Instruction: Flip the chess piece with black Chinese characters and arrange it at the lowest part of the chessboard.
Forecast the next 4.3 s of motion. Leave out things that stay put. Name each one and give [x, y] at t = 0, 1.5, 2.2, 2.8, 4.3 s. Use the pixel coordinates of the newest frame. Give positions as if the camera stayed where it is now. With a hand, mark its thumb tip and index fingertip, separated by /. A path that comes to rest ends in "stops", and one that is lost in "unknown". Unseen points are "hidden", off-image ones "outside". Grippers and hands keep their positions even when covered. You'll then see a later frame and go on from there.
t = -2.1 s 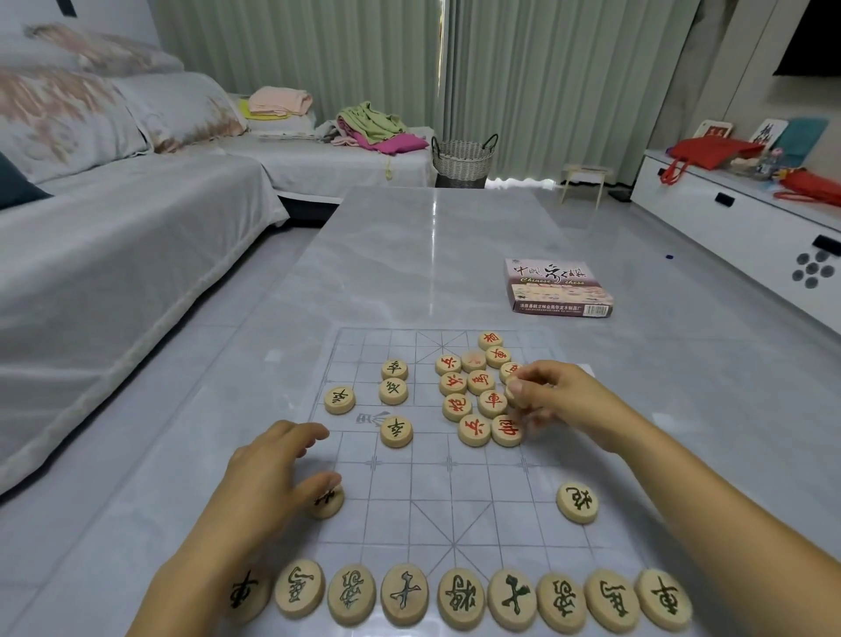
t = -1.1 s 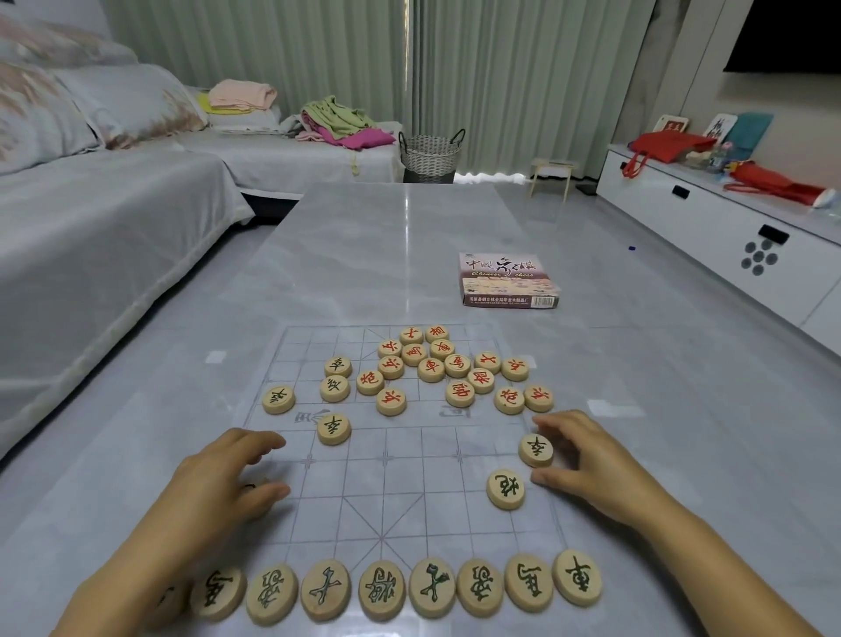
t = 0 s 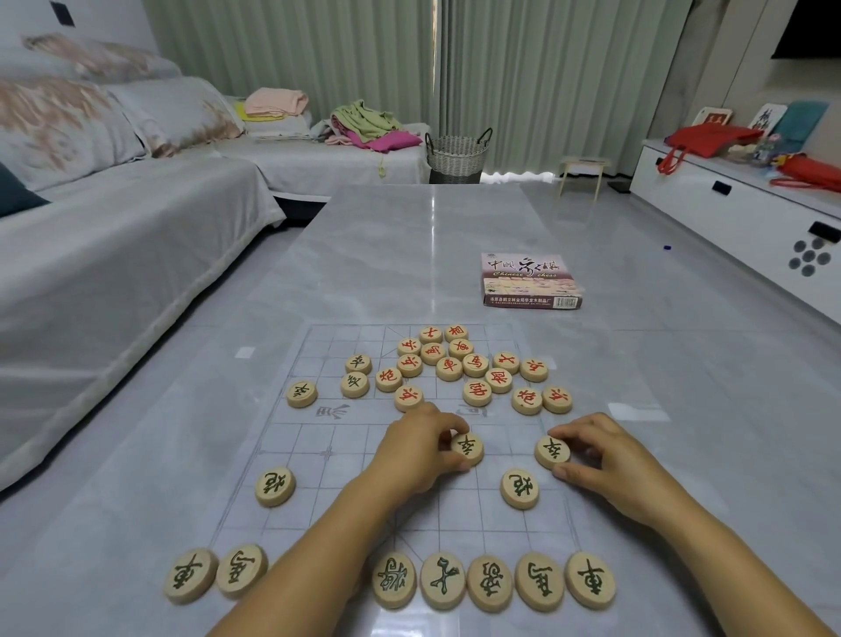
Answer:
round wooden black soldier (卒) piece: [301, 393] [303, 404] [252, 439] [257, 444] [254, 446]
round wooden black soldier (卒) piece: [355, 384] [355, 384] [342, 395] [328, 443] [325, 449]
left hand: [472, 456]/[470, 420] [308, 403]/[305, 383] [259, 450]/[264, 419] [257, 458]/[269, 425] [260, 466]/[263, 417]
right hand: [551, 462]/[542, 425] [556, 432]/[536, 393] [325, 386]/[339, 372] [318, 453]/[320, 418] [352, 361]/[358, 338]

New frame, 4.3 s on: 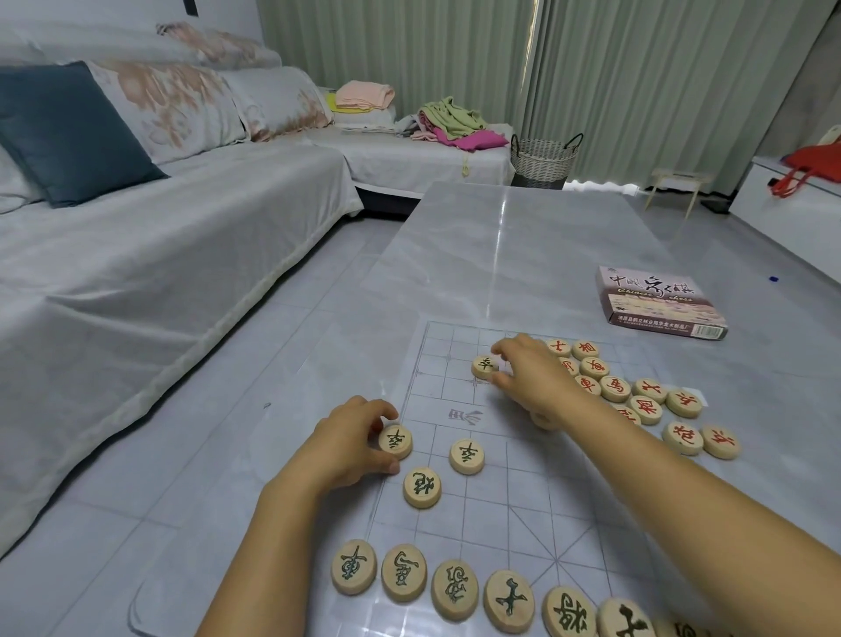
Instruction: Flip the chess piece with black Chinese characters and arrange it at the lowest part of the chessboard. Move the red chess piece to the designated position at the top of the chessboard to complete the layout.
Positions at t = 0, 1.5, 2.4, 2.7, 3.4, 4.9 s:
round wooden black soldier (卒) piece: [485, 368] [550, 469] stops
round wooden red soldier (兵) piece: [547, 413] [547, 413] [545, 414] [577, 399] [751, 461] [725, 459]
left hand: [400, 461]/[399, 411] [400, 454]/[402, 418] [399, 460]/[398, 407] [400, 456]/[393, 403] [608, 427]/[602, 395] [539, 391]/[531, 368]
right hand: [489, 366]/[491, 342] [525, 475]/[539, 431] [539, 411]/[556, 382] [569, 405]/[578, 396] [745, 471]/[746, 436] [726, 461]/[729, 431]

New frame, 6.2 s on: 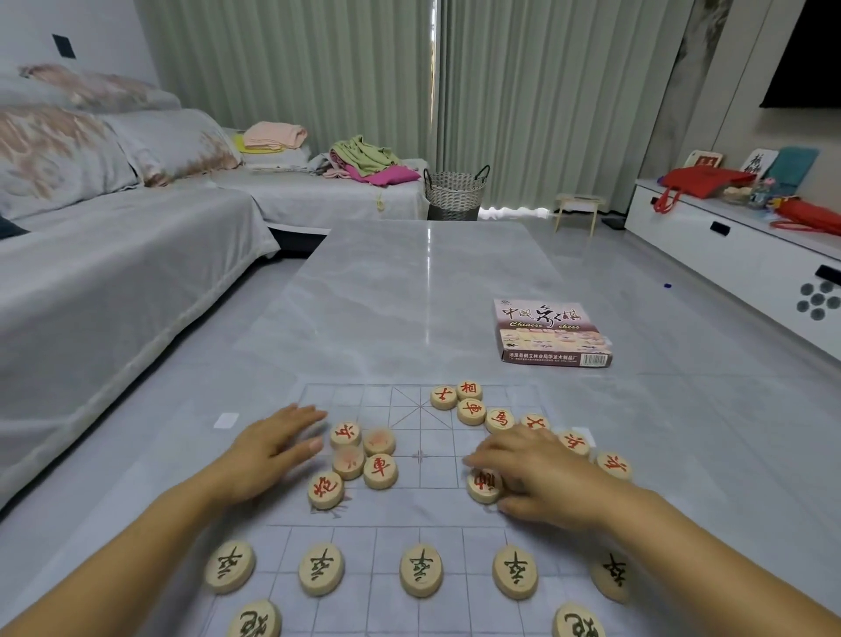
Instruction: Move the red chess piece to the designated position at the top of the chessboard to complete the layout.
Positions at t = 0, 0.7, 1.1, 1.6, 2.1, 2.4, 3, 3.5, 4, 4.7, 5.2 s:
round wooden red general (帥) piece: [485, 483] [429, 422] [424, 388] [421, 382] stops
round wooden red advisor (士) piece: [444, 397] [444, 397] [444, 397] [444, 397] [444, 397] [414, 441] [451, 380] stops
left hand: [322, 443]/[333, 407] [308, 456]/[319, 412] stops
right hand: [485, 490]/[455, 448] [420, 431]/[423, 407] [405, 394]/[429, 369] [412, 386]/[427, 371] [412, 386]/[426, 368] [398, 453]/[404, 426] [442, 388]/[445, 367] [442, 391]/[447, 365] [490, 412]/[488, 399] [467, 352]/[461, 341] [514, 431]/[532, 417]

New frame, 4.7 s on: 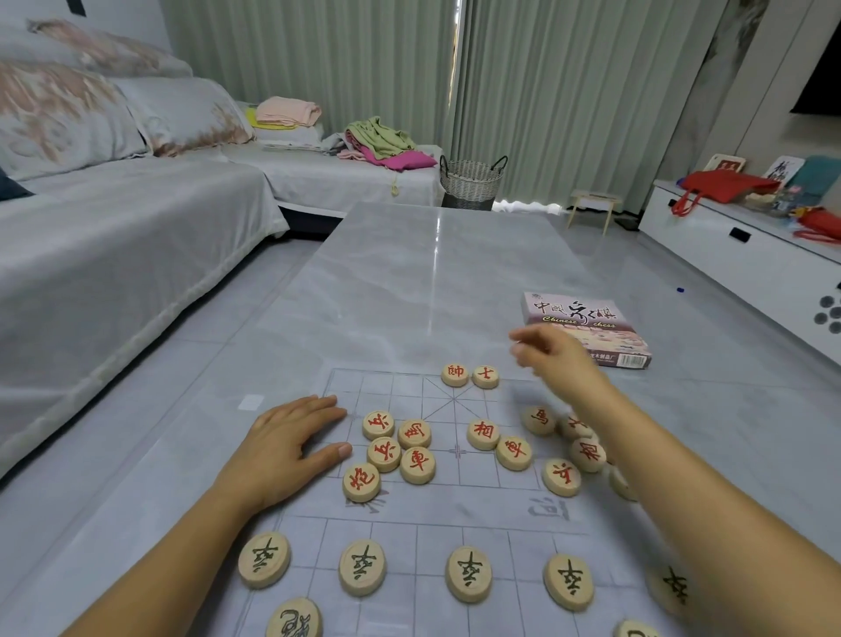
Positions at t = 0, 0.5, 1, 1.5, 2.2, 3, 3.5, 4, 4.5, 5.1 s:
round wooden red advisor (士) piece: [576, 426] [575, 424] [425, 365] [426, 373] stops
round wooden red elephant (相) piece: [484, 433] [484, 433] [484, 433] [484, 433] [484, 433] [484, 433] [484, 433] [526, 383] [522, 378] [520, 377]
left hand: [348, 449]/[350, 400] [352, 447]/[351, 401] [348, 446]/[352, 401] [347, 446]/[352, 399] [345, 445]/[350, 400] [349, 444]/[349, 403] [348, 445]/[349, 402] [349, 449]/[349, 402] [349, 446]/[351, 403] [373, 423]/[374, 396]
right hand: [513, 346]/[506, 334] [557, 431]/[575, 418] [417, 364]/[415, 342] [414, 378]/[416, 354] [421, 365]/[425, 335] [554, 417]/[551, 400] [505, 413]/[510, 402] [515, 386]/[519, 372] [511, 384]/[518, 369] [513, 392]/[517, 366]

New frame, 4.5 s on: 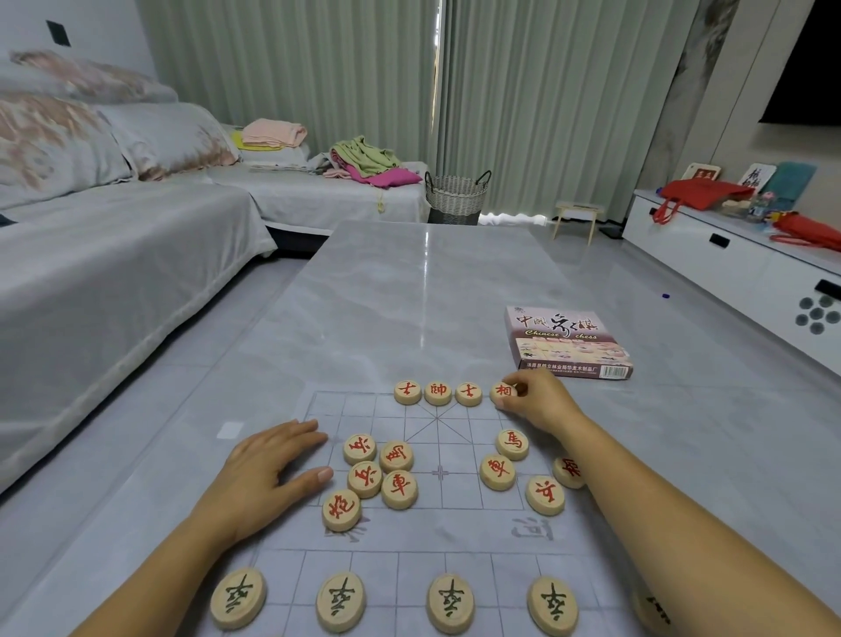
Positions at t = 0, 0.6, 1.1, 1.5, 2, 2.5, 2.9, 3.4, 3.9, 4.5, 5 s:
round wooden red elephant (相) piece: [569, 470] [569, 470] [569, 470] [569, 470] [470, 437] [359, 398] [353, 401] [368, 393] [373, 391] stops
left hand: [325, 473]/[331, 426] [352, 446]/[353, 419] [411, 504]/[400, 453] [403, 508]/[401, 457] [458, 434]/[449, 423] [360, 389]/[364, 388] [362, 409]/[353, 383] [375, 398]/[365, 378] [374, 395]/[371, 372] [374, 396]/[371, 372] [330, 432]/[337, 422]
right hand: [492, 400]/[499, 384] [495, 408]/[499, 381] [521, 388]/[517, 374] [593, 442]/[579, 424] [456, 451]/[460, 422] [505, 421]/[527, 397] [494, 410]/[505, 375] [494, 399]/[501, 379] [494, 396]/[501, 381] [495, 397]/[501, 378] [508, 435]/[502, 414]

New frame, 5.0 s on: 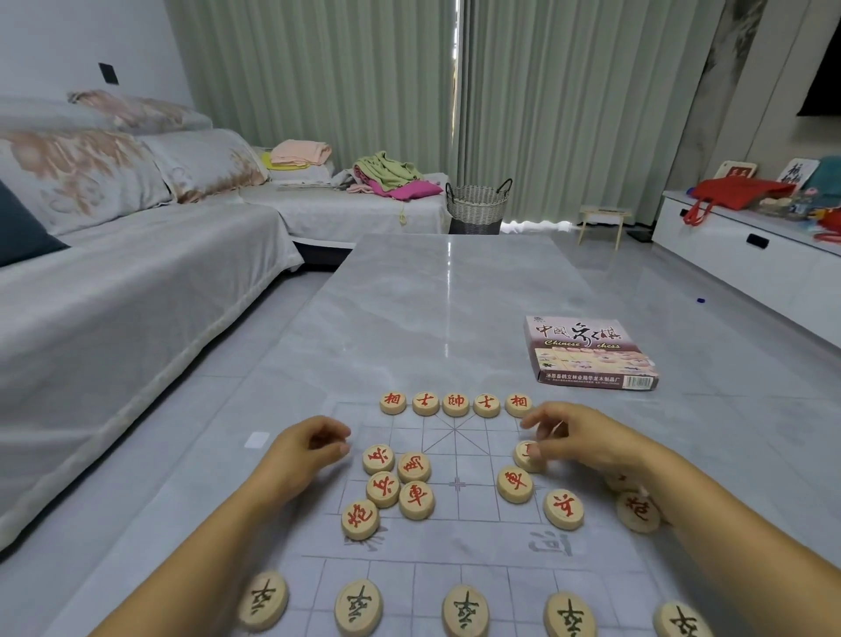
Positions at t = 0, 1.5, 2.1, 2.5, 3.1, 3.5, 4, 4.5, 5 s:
round wooden red horse (馬) piece: [530, 454] [550, 406] stops
round wooden red horse (馬) piece: [413, 466] [413, 466] [413, 466] [413, 466] [413, 466] [413, 466] [413, 466] [413, 466] [406, 436]
left hand: [347, 443]/[354, 433] [348, 469]/[357, 448] [348, 468]/[357, 449] [351, 470]/[358, 449] [340, 477]/[352, 473] [437, 520]/[424, 465] [365, 540]/[346, 497] [384, 472]/[375, 444] [400, 421]/[396, 413]
right hand: [524, 447]/[518, 425] [542, 409]/[546, 385] [574, 411]/[569, 397] [613, 437]/[614, 443] [555, 433]/[569, 427] [557, 436]/[566, 428] [568, 431]/[567, 426] stops

